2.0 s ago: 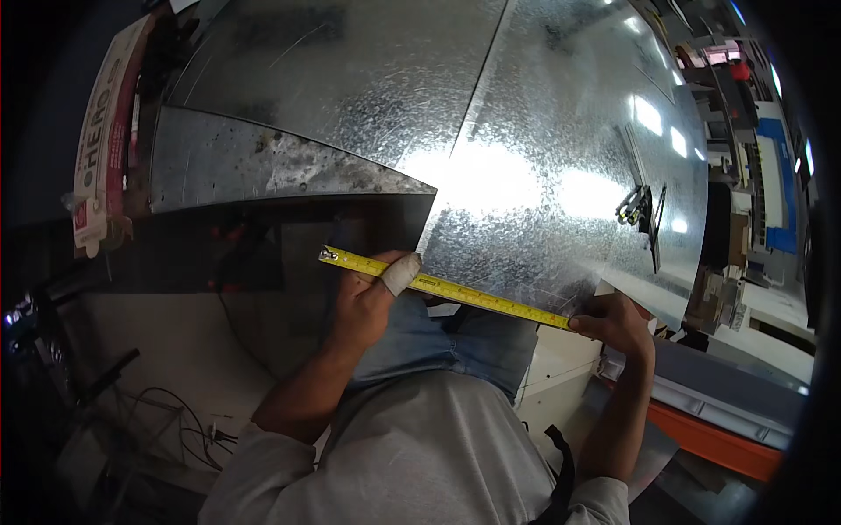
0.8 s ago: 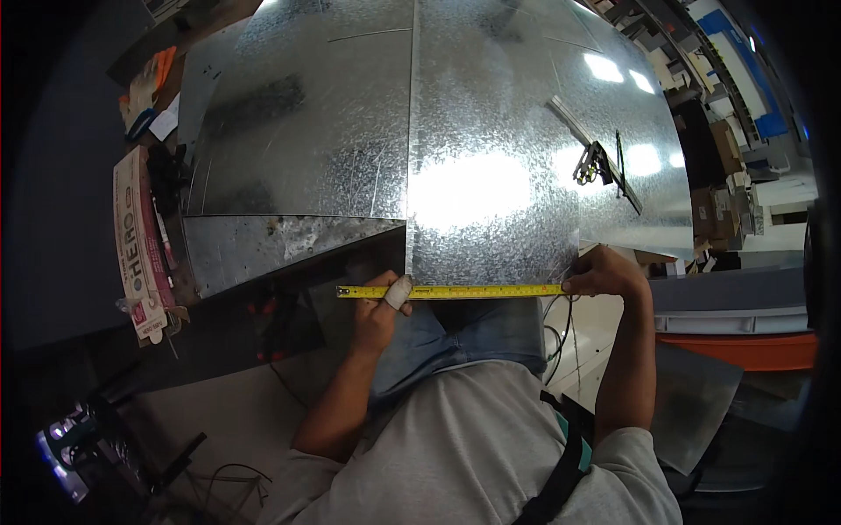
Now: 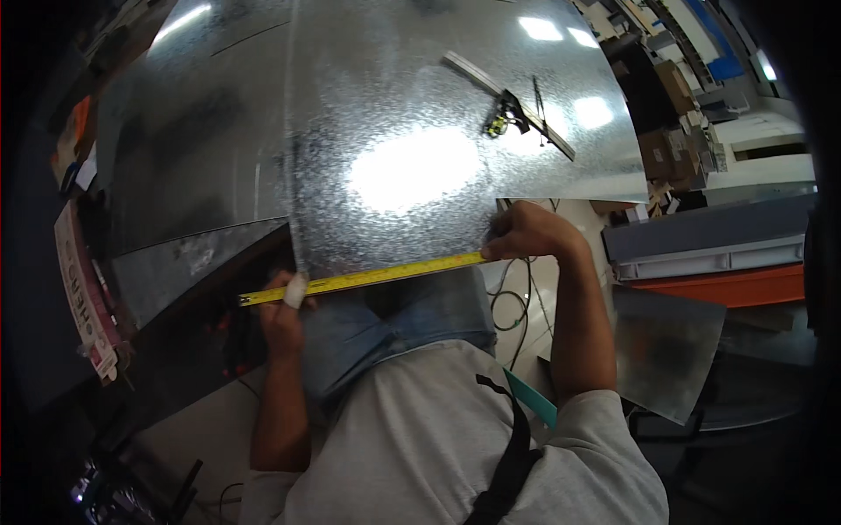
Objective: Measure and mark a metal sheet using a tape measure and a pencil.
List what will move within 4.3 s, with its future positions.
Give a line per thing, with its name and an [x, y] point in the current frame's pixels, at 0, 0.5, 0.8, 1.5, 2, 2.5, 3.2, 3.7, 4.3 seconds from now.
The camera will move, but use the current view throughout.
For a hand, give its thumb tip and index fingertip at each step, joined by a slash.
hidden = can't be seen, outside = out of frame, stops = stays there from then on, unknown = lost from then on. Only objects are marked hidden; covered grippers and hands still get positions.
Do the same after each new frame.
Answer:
left hand: [297, 277]/[305, 285] [278, 278]/[278, 273] stops

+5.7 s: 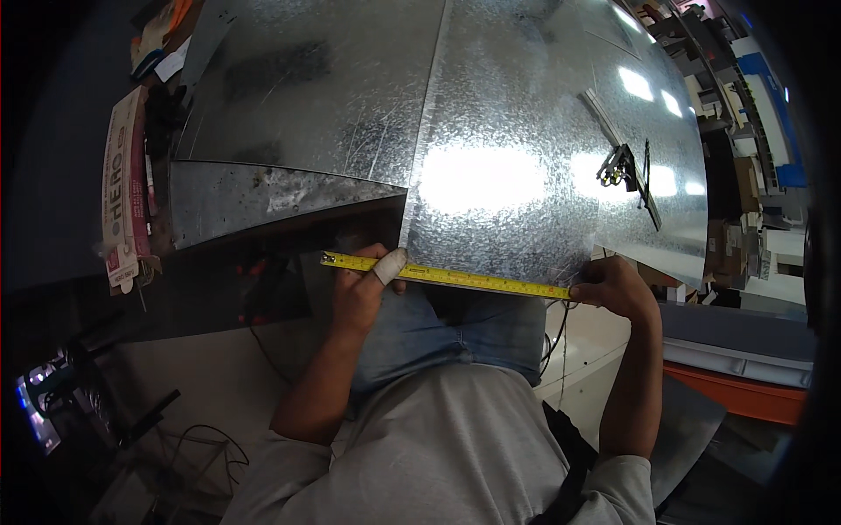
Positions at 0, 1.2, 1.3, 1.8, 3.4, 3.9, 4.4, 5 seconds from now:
orange tape measure with yellow blade: [460, 280] [475, 276] [474, 274] [474, 270] [472, 278] [470, 277] [437, 270] [470, 275]
left hand: [396, 253]/[400, 270] [359, 241]/[366, 243] [359, 241]/[369, 239] [351, 236]/[360, 230] [349, 244]/[354, 237] [345, 243]/[350, 237] [346, 244]/[353, 241] [356, 242]/[370, 243]

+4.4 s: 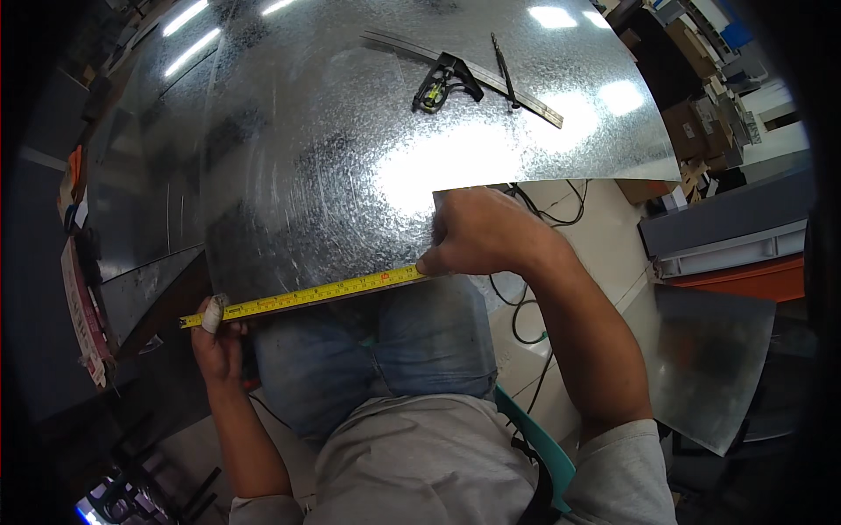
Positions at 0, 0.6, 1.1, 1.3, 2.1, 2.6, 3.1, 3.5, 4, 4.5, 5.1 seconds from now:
left hand: [211, 304]/[223, 298] [211, 300]/[228, 296] [234, 298]/[252, 289] [228, 297]/[251, 293] [227, 297]/[250, 293] [228, 299]/[251, 292] [232, 302]/[255, 294] stops

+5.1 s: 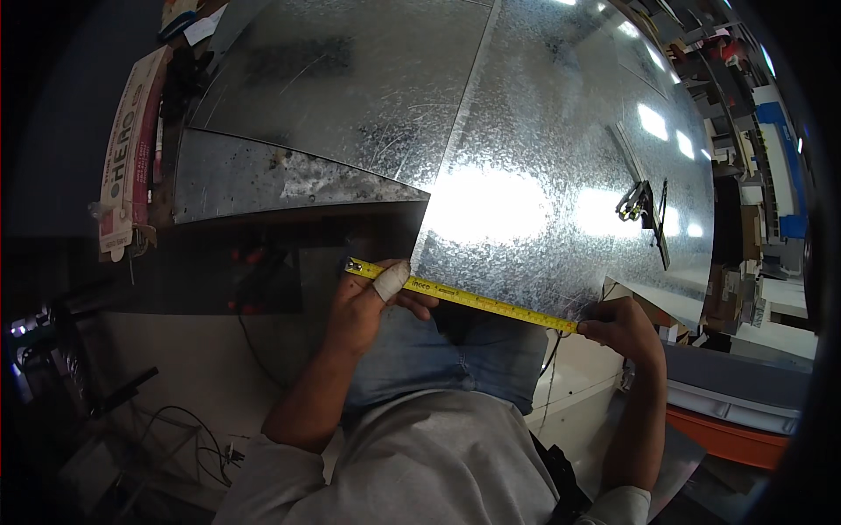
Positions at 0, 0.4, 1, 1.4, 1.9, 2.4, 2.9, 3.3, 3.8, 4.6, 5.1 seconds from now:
orange tape measure with yellow blade: [476, 301] [475, 299] [475, 300] [475, 300] [481, 300] [487, 298] [494, 297] [495, 296] [508, 303] [506, 303] [472, 289]
left hand: [396, 266]/[425, 267] [399, 267]/[426, 270] [399, 265]/[425, 271] [398, 266]/[422, 272] [372, 257]/[390, 255] [356, 247]/[368, 246] [344, 242]/[364, 244] [348, 244]/[367, 247] [352, 247]/[369, 249] stops
right hand: [585, 329]/[591, 327] [584, 330]/[588, 325] [583, 328]/[589, 328] [584, 329]/[590, 329] [575, 325]/[580, 323] [571, 324]/[576, 318] [575, 323]/[585, 322] [578, 318]/[587, 312] [590, 335]/[605, 312] [585, 340]/[610, 293] [639, 315]/[627, 309]

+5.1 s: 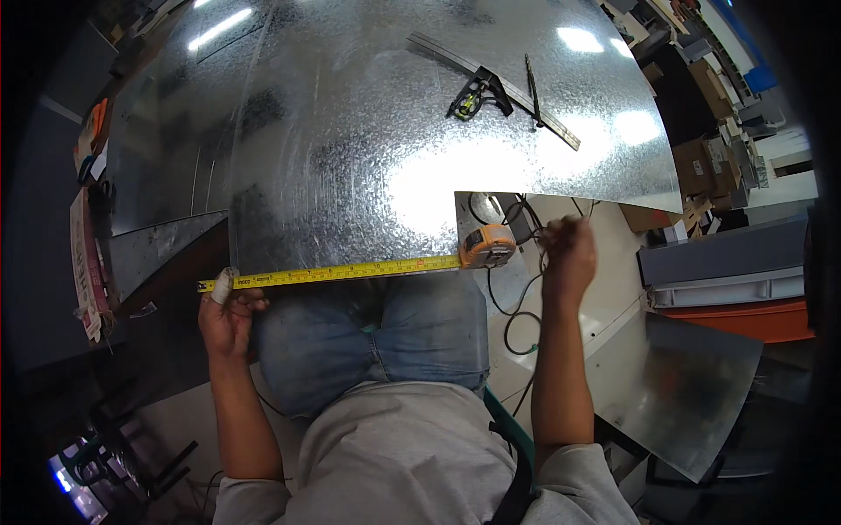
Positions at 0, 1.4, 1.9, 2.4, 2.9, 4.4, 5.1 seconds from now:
left hand: [221, 276]/[237, 271] [217, 282]/[233, 277] [219, 283]/[232, 279] [216, 281]/[232, 277] [215, 283]/[231, 279] [244, 274]/[270, 272] [225, 280]/[240, 275]
right hand: [572, 220]/[556, 220] [402, 242]/[420, 210] [505, 246]/[475, 244] [471, 273]/[472, 241] [470, 274]/[469, 244] [514, 267]/[516, 238] [478, 275]/[481, 254]

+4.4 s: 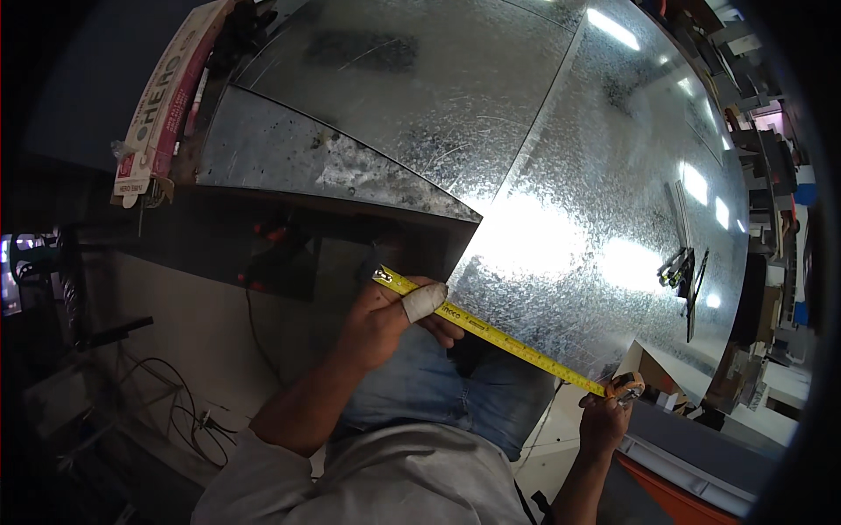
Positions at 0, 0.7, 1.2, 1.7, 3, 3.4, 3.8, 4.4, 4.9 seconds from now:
orange tape measure with yellow blade: [513, 346] [522, 352] [525, 352] [533, 355] [524, 350] stops
left hand: [434, 286]/[457, 300] [392, 268]/[405, 268] [378, 259]/[386, 258] [384, 262]/[392, 261] [391, 262]/[398, 261] stops
right hand: [614, 402]/[621, 377] [594, 396]/[600, 379] [592, 394]/[603, 372] [606, 398]/[627, 370] [598, 404]/[596, 390] stops

